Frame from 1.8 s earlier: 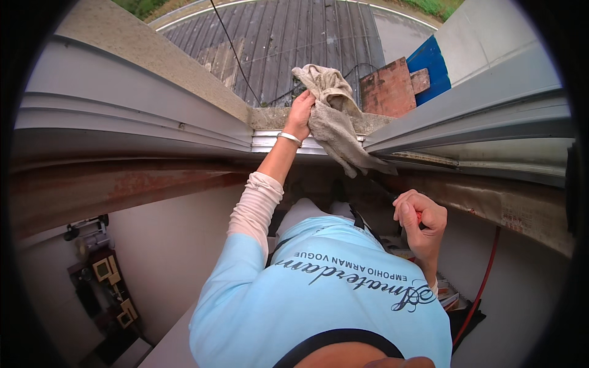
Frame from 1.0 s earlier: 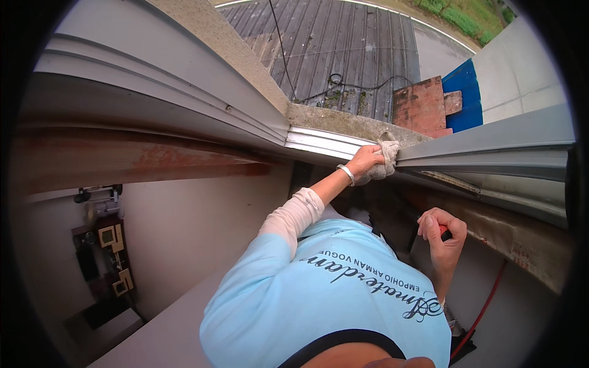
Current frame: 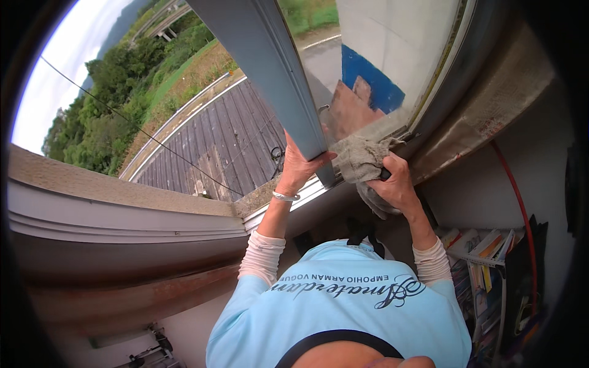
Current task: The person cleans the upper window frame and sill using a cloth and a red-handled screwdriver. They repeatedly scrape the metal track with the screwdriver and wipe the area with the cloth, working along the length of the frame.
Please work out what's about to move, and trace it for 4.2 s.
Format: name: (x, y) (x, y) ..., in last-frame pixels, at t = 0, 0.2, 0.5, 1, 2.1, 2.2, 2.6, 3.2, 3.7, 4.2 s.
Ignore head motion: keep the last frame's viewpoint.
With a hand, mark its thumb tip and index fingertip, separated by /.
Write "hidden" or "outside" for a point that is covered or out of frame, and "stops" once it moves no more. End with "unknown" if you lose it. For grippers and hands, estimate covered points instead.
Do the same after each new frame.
grey cleaning cloth: (363, 164) (341, 155) (340, 157) (246, 209) (368, 166) (364, 179) (337, 192) (379, 178) (376, 179) (345, 186)
red-handled screwdriver: (385, 173) hidden hidden hidden (378, 165) (371, 166) (358, 180) (394, 195) (415, 151) (376, 141)
sliding glass window sash: (354, 74) (345, 67) (330, 57) (248, 85) (260, 110) (249, 117) (219, 132) (273, 147) stops
left hand: (330, 158)/(305, 122) (332, 153)/(325, 132) (326, 159)/(322, 138) (231, 212)/(222, 189) (360, 144)/(354, 140) (353, 147)/(348, 144) (333, 157)/(328, 155) (388, 200)/(385, 186) (354, 218)/(351, 212) (351, 220)/(348, 218)
right hand: (365, 177)/(371, 165) (337, 172)/(347, 166) (325, 176)/(335, 173) (252, 232)/(258, 226) (365, 148)/(363, 143) (358, 150)/(356, 146) (344, 160)/(342, 156) (382, 196)/(388, 191) (400, 147)/(413, 155) (382, 121)/(382, 128)

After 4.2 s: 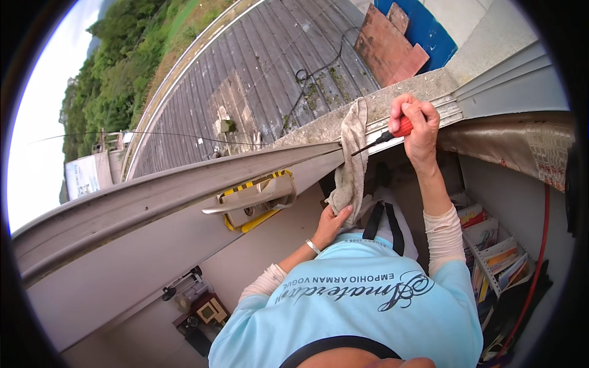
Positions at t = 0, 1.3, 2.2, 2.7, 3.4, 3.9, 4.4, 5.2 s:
grey cleaning cloth: (352, 161) (374, 173) (363, 171) (401, 159) (363, 170) (372, 165) (363, 156) (408, 137)
red-handled screwdriver: (390, 134) (377, 127) (342, 122) (406, 110) (384, 129) (392, 114) (392, 140) (443, 129)
left hand: (350, 207)/(350, 198) (370, 206)/(365, 196) (380, 206)/(371, 209) (392, 187)/(387, 155) (366, 220)/(368, 208) (380, 205)/(379, 190) (371, 187)/(359, 166) (419, 153)/(398, 127)
right hand: (406, 104)/(404, 116) (387, 107)/(401, 115) (325, 123)/(338, 127) (389, 108)/(397, 111) (398, 107)/(402, 121) (397, 83)/(409, 98) (400, 135)/(400, 145) (447, 124)/(443, 129)

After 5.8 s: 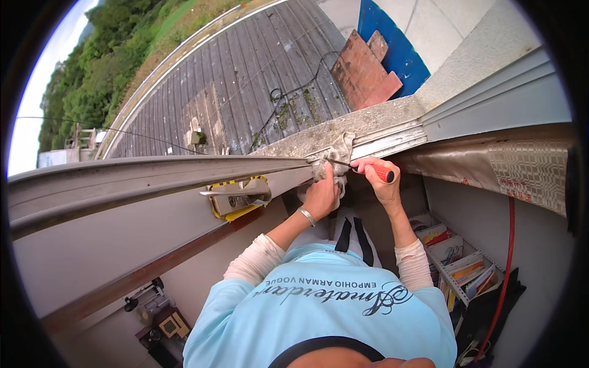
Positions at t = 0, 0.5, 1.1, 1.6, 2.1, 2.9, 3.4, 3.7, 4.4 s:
grey cleaning cloth: (337, 161) (418, 127) (378, 168) (332, 185) (327, 186) (330, 189) (321, 199) (352, 173) (340, 176)
red-handled screwdriver: (365, 169) (428, 163) (425, 191) (381, 189) (399, 187) (355, 191) (337, 173) (363, 143) (369, 173)
left hand: (336, 188)/(326, 165) (420, 147)/(415, 141) (358, 194)/(363, 188) (328, 218)/(334, 215) (312, 211)/(312, 211) (330, 195)/(338, 190) (315, 173)/(331, 182) (345, 146)/(358, 150) (344, 183)/(348, 186)
right hand: (367, 166)/(361, 169) (424, 151)/(424, 146) (430, 189)/(430, 198) (395, 184)/(391, 189) (406, 179)/(403, 185) (369, 185)/(368, 195) (324, 176)/(323, 179) (349, 147)/(348, 155) (372, 170)/(367, 173)

